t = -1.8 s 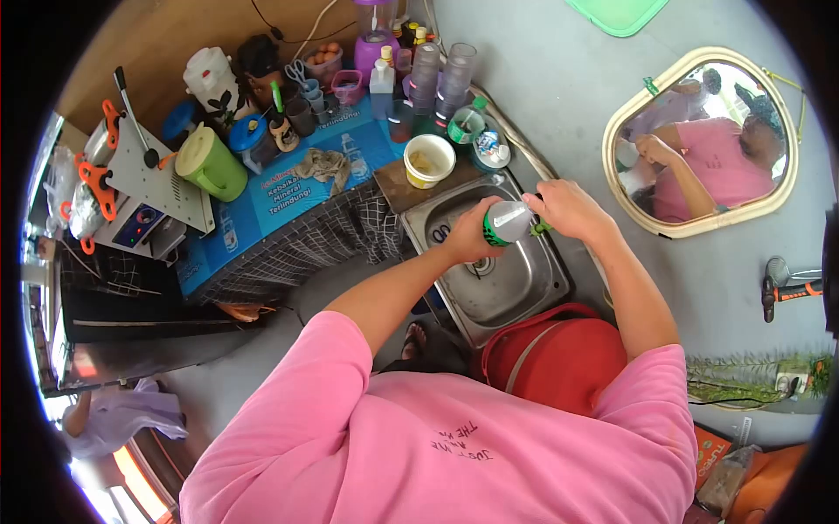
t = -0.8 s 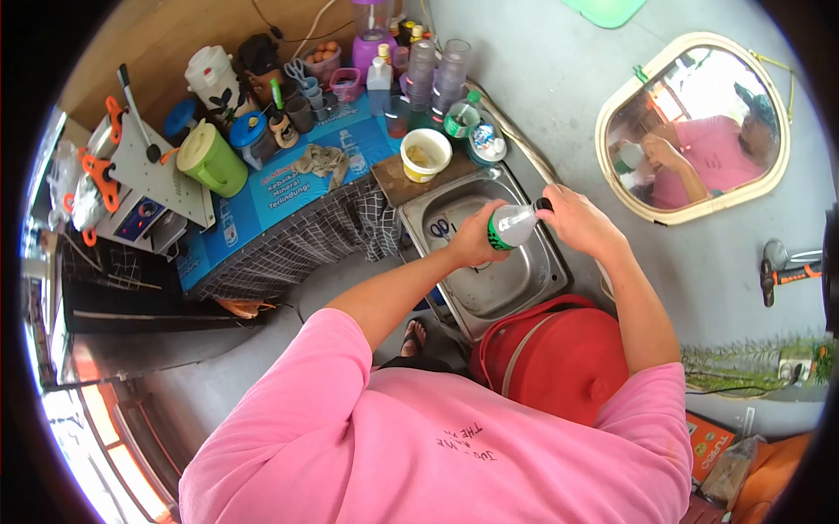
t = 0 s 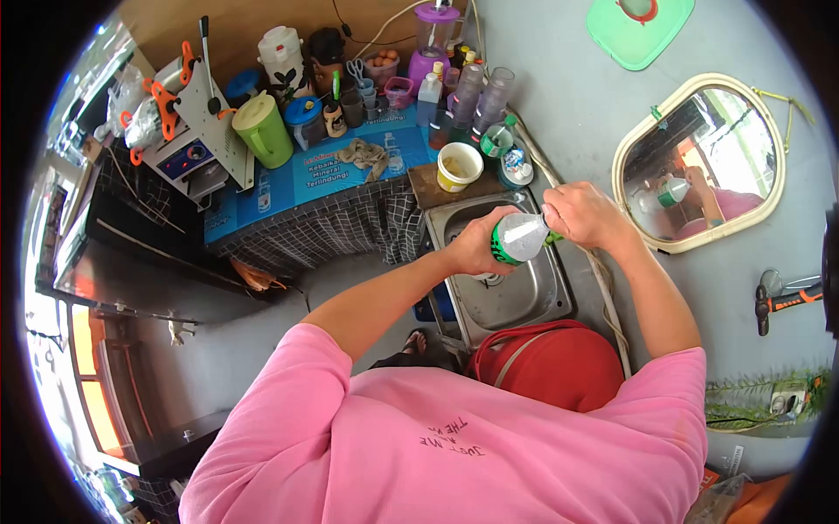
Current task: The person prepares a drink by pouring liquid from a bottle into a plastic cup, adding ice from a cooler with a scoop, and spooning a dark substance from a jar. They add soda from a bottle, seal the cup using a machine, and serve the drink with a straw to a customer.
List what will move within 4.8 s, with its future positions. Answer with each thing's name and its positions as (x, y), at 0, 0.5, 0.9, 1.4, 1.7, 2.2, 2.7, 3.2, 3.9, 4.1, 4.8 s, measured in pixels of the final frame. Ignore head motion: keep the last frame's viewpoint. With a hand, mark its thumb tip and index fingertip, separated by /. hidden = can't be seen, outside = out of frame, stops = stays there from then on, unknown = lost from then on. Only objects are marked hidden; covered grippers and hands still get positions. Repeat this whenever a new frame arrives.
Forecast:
clear soda bottle with green label: (518, 238) (319, 371) (224, 462) (332, 362) (496, 259) (526, 239) (518, 233) (527, 234) (538, 235) (537, 232) (525, 228)
left hand: (512, 268)/(520, 209) (355, 383)/(313, 320) (254, 464)/(203, 434) (360, 381)/(323, 322) (502, 289)/(495, 228) (534, 263)/(526, 213) (525, 257)/(519, 207) (531, 260)/(524, 210) (542, 258)/(533, 211) (540, 255)/(533, 210) (530, 253)/(521, 204)
right hand: (543, 204)/(556, 203) (287, 323)/(323, 345) (182, 430)/(205, 443) (330, 298)/(336, 327) (534, 199)/(525, 219) (583, 200)/(567, 209) (573, 207)/(564, 215) (550, 195)/(553, 217) (558, 199)/(561, 216) (557, 197)/(559, 214) (544, 191)/(549, 209)

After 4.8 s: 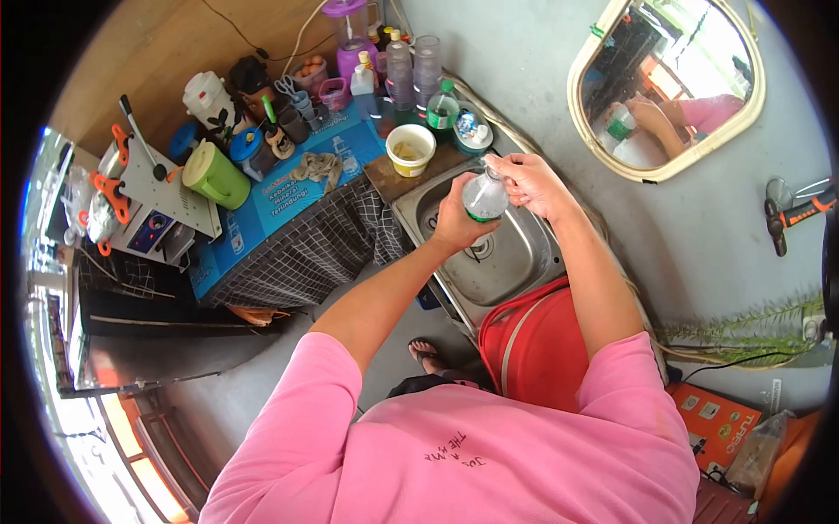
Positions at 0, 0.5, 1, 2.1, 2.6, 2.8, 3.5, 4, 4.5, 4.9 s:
clear soda bottle with green label: (484, 198) (478, 193) (482, 195) (485, 197) (491, 196) (491, 194) (381, 252) (273, 388) outside outside
left hand: (500, 222)/(474, 173) (492, 218)/(465, 168) (498, 217)/(471, 170) (499, 219)/(474, 173) (510, 224)/(479, 169) (511, 226)/(478, 167) (417, 268)/(367, 221) (314, 369)/(257, 356) outside outside
right hand: (488, 152)/(501, 170) (478, 145)/(489, 156) (484, 148)/(480, 165) (488, 152)/(485, 170) (497, 145)/(493, 162) (502, 140)/(495, 156) (360, 185)/(363, 221) (217, 379)/(245, 387) outside outside

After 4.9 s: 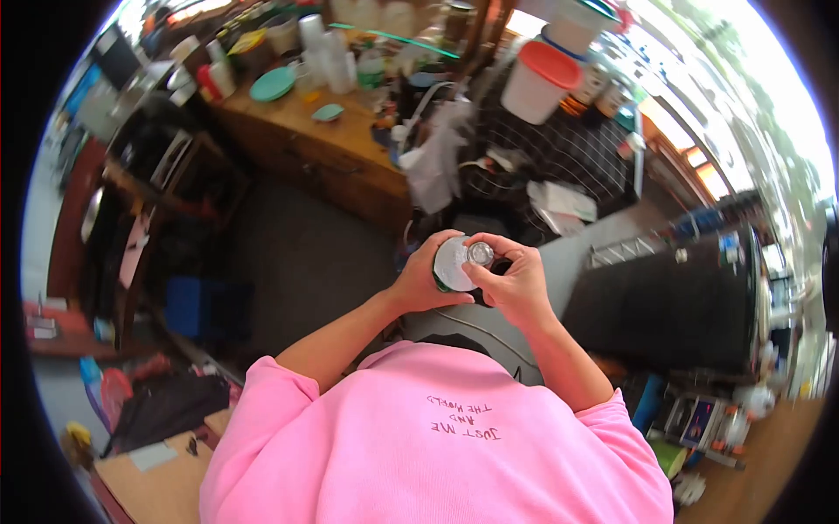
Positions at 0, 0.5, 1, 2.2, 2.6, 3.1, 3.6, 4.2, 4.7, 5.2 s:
clear soda bottle with green label: (456, 265) (367, 245) (282, 187) (269, 96) (262, 91) (259, 84) (257, 87) (257, 92) (263, 90) (244, 90)
black bottle cap: (499, 266) (383, 217) (284, 152) (307, 92) (306, 98) (303, 100) (313, 98) (313, 84) (299, 71) (242, 60)
left hand: (468, 296)/(460, 233) (399, 262)/(354, 216) (312, 195)/(278, 173) (270, 100)/(275, 87) (261, 93)/(273, 85) (257, 87)/(271, 81) (256, 88)/(272, 81) (255, 94)/(268, 87) (260, 97)/(274, 80) (245, 101)/(252, 75)
right hand: (467, 264)/(465, 246) (357, 233)/(347, 223) (266, 165)/(266, 159) (299, 90)/(298, 92) (312, 91)/(306, 91) (312, 92)/(305, 94) (321, 91)/(318, 91) (308, 82)/(314, 81) (295, 68)/(301, 68) (241, 62)/(245, 54)

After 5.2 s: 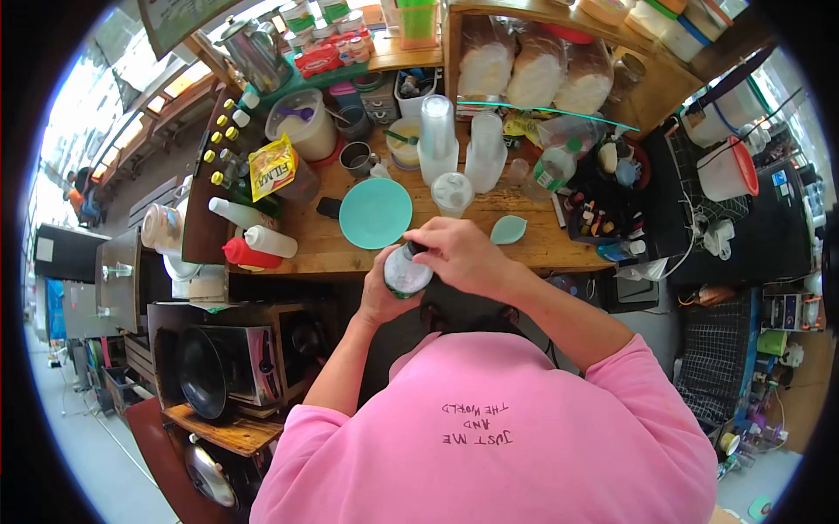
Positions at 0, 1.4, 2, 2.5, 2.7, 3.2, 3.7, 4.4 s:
clear soda bottle with green label: (406, 272) (262, 250) (274, 243) (284, 236) stops
black bottle cap: (416, 246) (261, 218) (275, 212) stops
left hand: (423, 289)/(397, 241) (255, 220)/(253, 209) (270, 208)/(259, 208) (271, 212)/(262, 211) (271, 213)/(264, 211) (272, 209)/(257, 214) (269, 218)/(261, 203) (271, 219)/(266, 208)
right hand: (419, 253)/(408, 232) (261, 225)/(261, 211) (267, 222)/(264, 209) (274, 225)/(272, 208) stops

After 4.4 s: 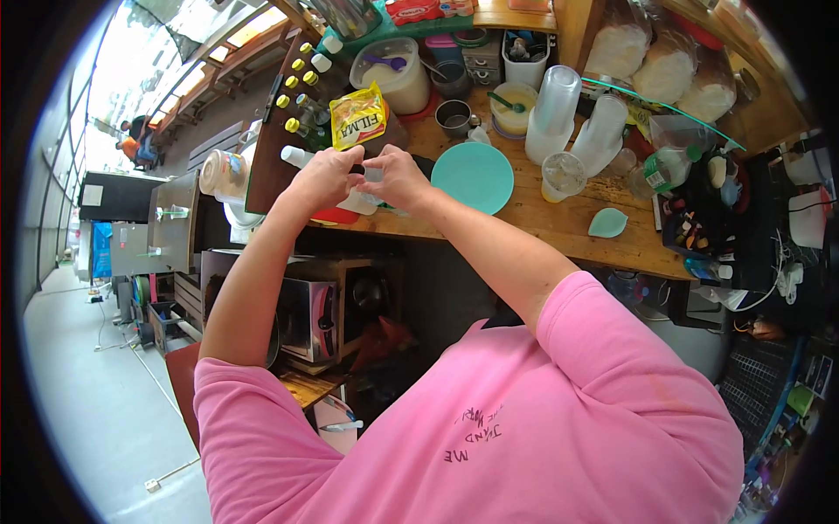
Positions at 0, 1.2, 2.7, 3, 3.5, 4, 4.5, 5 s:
clear soda bottle with green label: (375, 194) (422, 183) hidden hidden hidden hidden hidden hidden
left hand: (358, 176)/(354, 163) (528, 243)/(525, 211) unknown
right hand: (359, 188)/(363, 162) (552, 188)/(584, 165) (773, 416)/(775, 419) (780, 428)/(777, 424) (811, 374)/(810, 372) (803, 373)/(802, 373) stops

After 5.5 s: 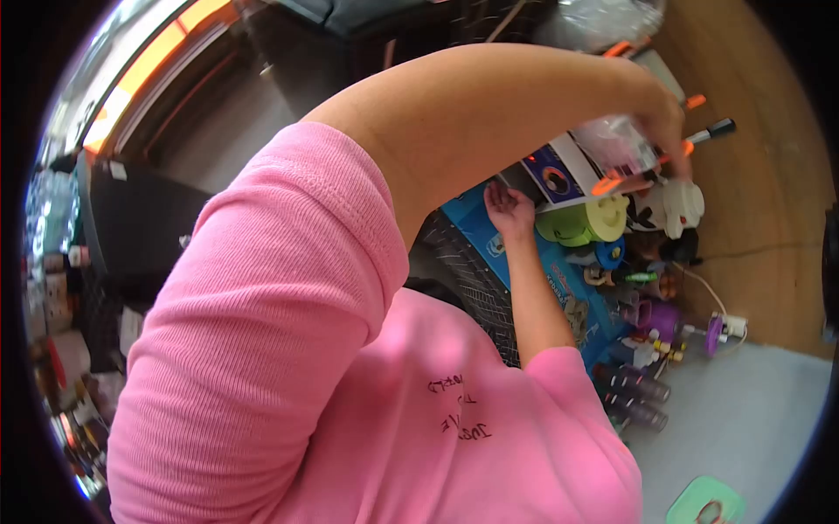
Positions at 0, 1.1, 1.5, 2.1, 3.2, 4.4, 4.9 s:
clear plastic drink cup: hidden hidden hidden hidden hidden (505, 197) (424, 144)
cup sealer sliding metal tray: (516, 181) (524, 178) hidden hidden (536, 193) (504, 218) (498, 164)
cup sealer lever with black grip: (718, 128) (724, 133) (651, 226) (648, 234) (720, 130) stops
left hand: (685, 180)/(663, 143) (640, 172)/(658, 130) (647, 162)/(667, 123) (660, 185)/(670, 134) (627, 184)/(673, 148) (500, 212)/(505, 182) (413, 175)/(423, 107)
right hand: (510, 185)/(505, 180) (738, 94)/(741, 110) (647, 265)/(636, 264) (654, 263)/(642, 268) (528, 214)/(518, 213) (451, 245)/(452, 237) (427, 205)/(383, 209)

